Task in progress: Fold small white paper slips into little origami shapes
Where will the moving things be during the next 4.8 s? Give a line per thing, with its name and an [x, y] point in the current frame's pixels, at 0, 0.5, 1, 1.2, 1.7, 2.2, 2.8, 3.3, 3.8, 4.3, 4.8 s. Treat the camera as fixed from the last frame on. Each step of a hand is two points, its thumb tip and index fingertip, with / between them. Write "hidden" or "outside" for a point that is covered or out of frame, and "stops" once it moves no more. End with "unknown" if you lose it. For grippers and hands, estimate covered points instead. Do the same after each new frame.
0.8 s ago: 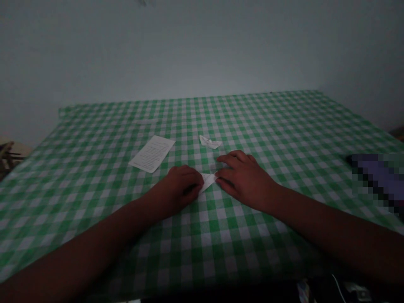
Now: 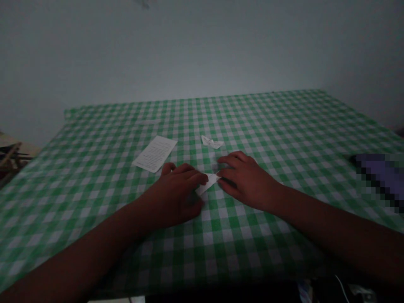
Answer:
folded white paper triangle: [207, 183] [216, 182] [216, 182] [217, 182] [216, 183] [216, 181] stops
left hand: [200, 201]/[208, 186] [206, 199]/[217, 187] stops
right hand: [221, 181]/[217, 178] [225, 184]/[222, 183] [224, 184]/[222, 185] [231, 187]/[230, 188] [221, 182]/[218, 183] [225, 183]/[220, 179] [220, 183]/[217, 181] [218, 183]/[216, 182] [220, 183]/[214, 182] [220, 184]/[213, 179] [221, 182]/[217, 181]

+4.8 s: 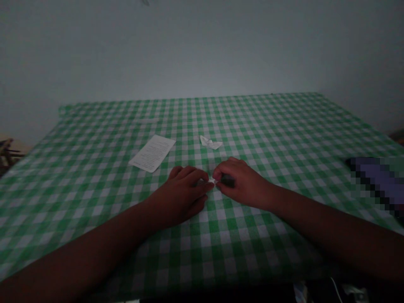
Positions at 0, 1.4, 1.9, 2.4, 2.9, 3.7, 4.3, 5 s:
folded white paper triangle: [212, 181] [212, 183] [216, 183] [217, 182] [216, 184] [210, 181] [197, 181] [204, 177]
left hand: [204, 198]/[215, 189] [204, 196]/[214, 188] [205, 200]/[216, 189] [204, 201]/[217, 189] [203, 200]/[216, 189] [198, 193]/[216, 186] [202, 185]/[204, 182] [200, 185]/[198, 178]
right hand: [219, 183]/[215, 181] [219, 187]/[211, 190] [227, 183]/[219, 181] [230, 182]/[221, 184] [232, 190]/[224, 188] [224, 195]/[220, 191] [203, 176]/[207, 178] [221, 180]/[216, 185]

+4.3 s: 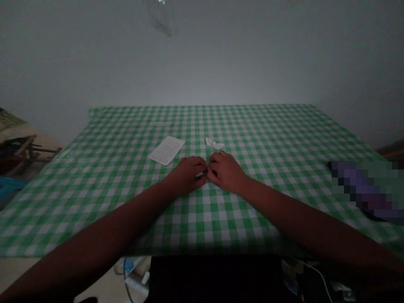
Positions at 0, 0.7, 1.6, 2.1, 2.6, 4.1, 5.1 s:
folded white paper triangle: [202, 174] [208, 170] [213, 171] [214, 171] [208, 170] stops
left hand: [206, 177]/[207, 175] [205, 177]/[203, 171] [207, 181]/[212, 176] [206, 184]/[213, 175] [201, 175]/[200, 169] [198, 171]/[204, 169] [201, 175]/[204, 175]
right hand: [207, 170]/[210, 172] [221, 173]/[218, 178] [220, 175]/[220, 177] [225, 177]/[223, 179] [219, 179]/[218, 178] [218, 173]/[219, 175] [219, 174]/[220, 177]

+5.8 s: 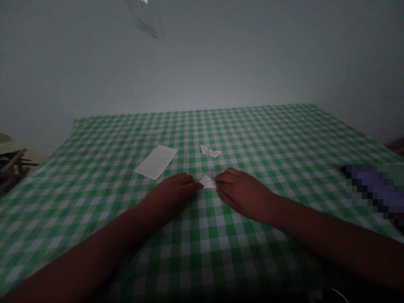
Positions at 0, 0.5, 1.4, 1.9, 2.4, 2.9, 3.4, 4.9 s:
left hand: [192, 193]/[203, 189] [194, 189]/[200, 184] [195, 192]/[194, 195] [192, 194]/[199, 195] [195, 189]/[205, 183] [193, 196]/[204, 184] [194, 193]/[203, 188] [191, 201]/[192, 202]

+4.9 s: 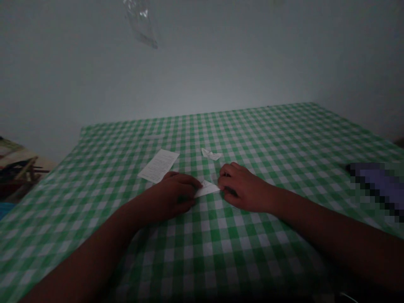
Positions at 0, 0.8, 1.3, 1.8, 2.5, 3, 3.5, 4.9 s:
folded white paper triangle: [208, 189] [209, 185] [207, 190] [209, 194] [212, 196] [212, 196] [213, 196] [213, 193]
left hand: [193, 203]/[194, 205] [205, 194]/[209, 182] [197, 194]/[208, 184] [201, 197]/[207, 189] [203, 198]/[210, 191] [203, 202]/[210, 191] [204, 200]/[207, 191] [214, 204]/[209, 198]
right hand: [225, 192]/[223, 193] [217, 190]/[212, 185] [218, 188]/[213, 189] [220, 190]/[217, 193] [216, 223]/[211, 185] [216, 215]/[212, 186] [217, 216]/[212, 185] [216, 195]/[214, 186]

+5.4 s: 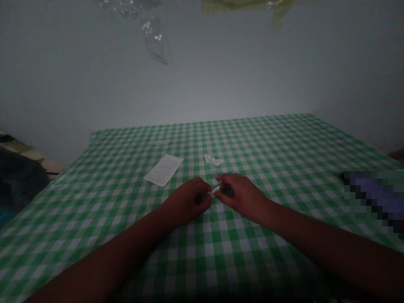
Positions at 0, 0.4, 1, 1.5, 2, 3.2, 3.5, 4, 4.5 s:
left hand: [211, 199]/[212, 198] [206, 195]/[210, 184] [210, 199]/[215, 186] [206, 197]/[215, 182] [208, 196]/[213, 189] [212, 193]/[211, 196] [217, 211]/[220, 193] [209, 199]/[213, 188] [207, 196]/[208, 189]
right hand: [217, 194]/[215, 181] [217, 194]/[213, 178] [212, 197]/[211, 186] [216, 195]/[212, 183] [217, 200]/[211, 193] [216, 192]/[217, 194] [219, 191]/[220, 194] [218, 189]/[219, 191] [218, 184]/[218, 189]

